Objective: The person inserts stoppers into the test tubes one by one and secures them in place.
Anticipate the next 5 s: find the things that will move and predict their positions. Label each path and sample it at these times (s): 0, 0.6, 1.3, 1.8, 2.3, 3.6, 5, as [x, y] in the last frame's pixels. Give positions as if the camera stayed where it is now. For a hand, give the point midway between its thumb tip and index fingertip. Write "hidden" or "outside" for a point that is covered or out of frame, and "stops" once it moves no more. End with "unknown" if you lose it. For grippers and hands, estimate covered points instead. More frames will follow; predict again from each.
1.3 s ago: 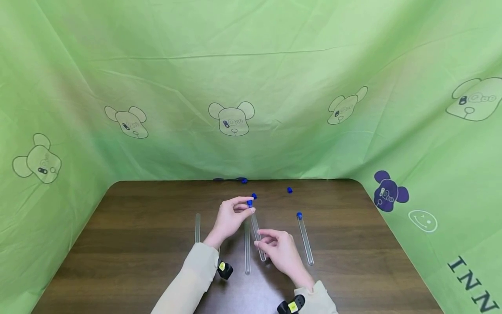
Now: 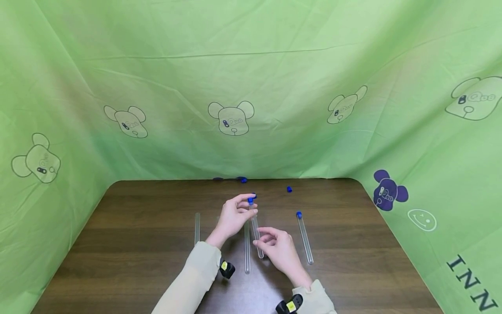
clear glass test tube: [256, 230] [256, 231] [257, 230] [258, 231] [257, 233] [260, 236] [276, 238]
blue stopper: [251, 201] [251, 202] [252, 202] [253, 202] [252, 205] [257, 207] [273, 211]
right hand: [268, 236] [268, 239] [269, 237] [269, 237] [267, 240] [270, 238] [287, 239]

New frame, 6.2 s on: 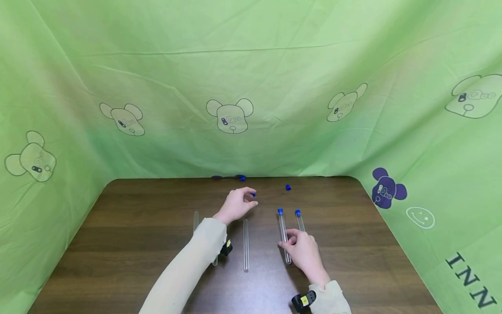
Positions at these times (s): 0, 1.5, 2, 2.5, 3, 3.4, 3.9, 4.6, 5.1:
blue stopper: [253, 194] [253, 194] [254, 196] [253, 197] [250, 199] [248, 199] stops
left hand: [270, 197] [270, 192] [270, 196] [265, 198] [261, 201] stops

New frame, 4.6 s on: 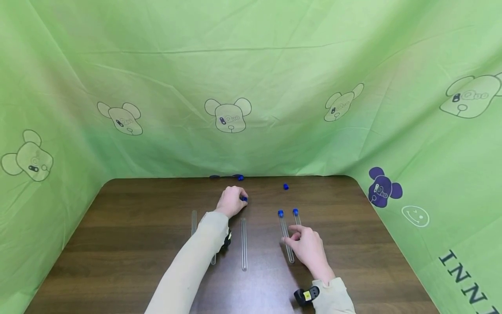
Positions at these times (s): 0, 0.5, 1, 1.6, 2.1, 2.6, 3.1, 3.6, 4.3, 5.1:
blue stopper: [244, 199] [243, 198] [242, 199] [240, 199] [238, 201] [236, 203] [234, 206] [234, 210] [234, 209] [236, 204]
left hand: [260, 200] [259, 199] [258, 200] [256, 200] [254, 202] [253, 204] [251, 207] [250, 210] [250, 209] [251, 203]
right hand: [299, 233] [297, 230] [295, 228] [287, 229] [280, 232] [271, 234] [262, 235] [257, 240] [255, 242] [261, 239]

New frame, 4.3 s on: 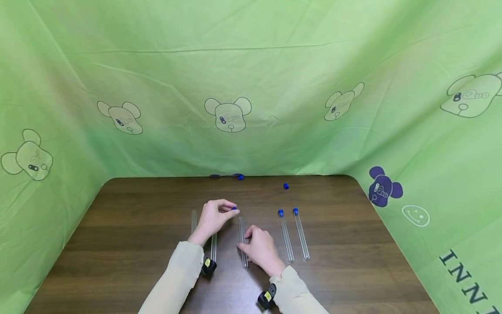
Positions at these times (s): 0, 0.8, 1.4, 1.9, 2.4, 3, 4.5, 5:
clear glass test tube: [243, 242] [248, 239] [252, 237] [253, 236] [252, 234] [251, 234] [249, 233] [251, 229]
blue stopper: [234, 208] [235, 203] [238, 202] [242, 202] [245, 201] stops
left hand: [250, 209] [251, 203] [252, 199] [255, 198] [257, 198] [259, 199] [264, 205] [266, 202]
right hand: [255, 242] [261, 238] [265, 237] [266, 235] [264, 234] [263, 233] [262, 233] [263, 229]

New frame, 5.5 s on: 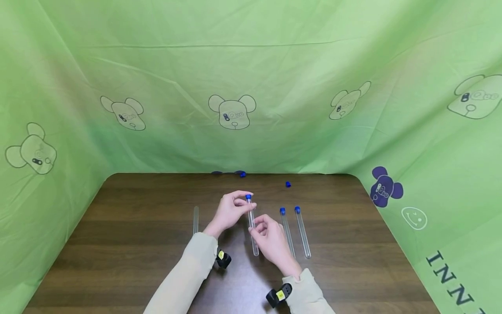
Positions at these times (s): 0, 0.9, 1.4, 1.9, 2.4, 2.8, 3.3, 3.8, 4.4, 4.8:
left hand: [268, 200] [269, 196] [268, 197] [268, 197] [270, 197] [270, 197] [269, 197] [267, 198] [261, 196] [257, 197]

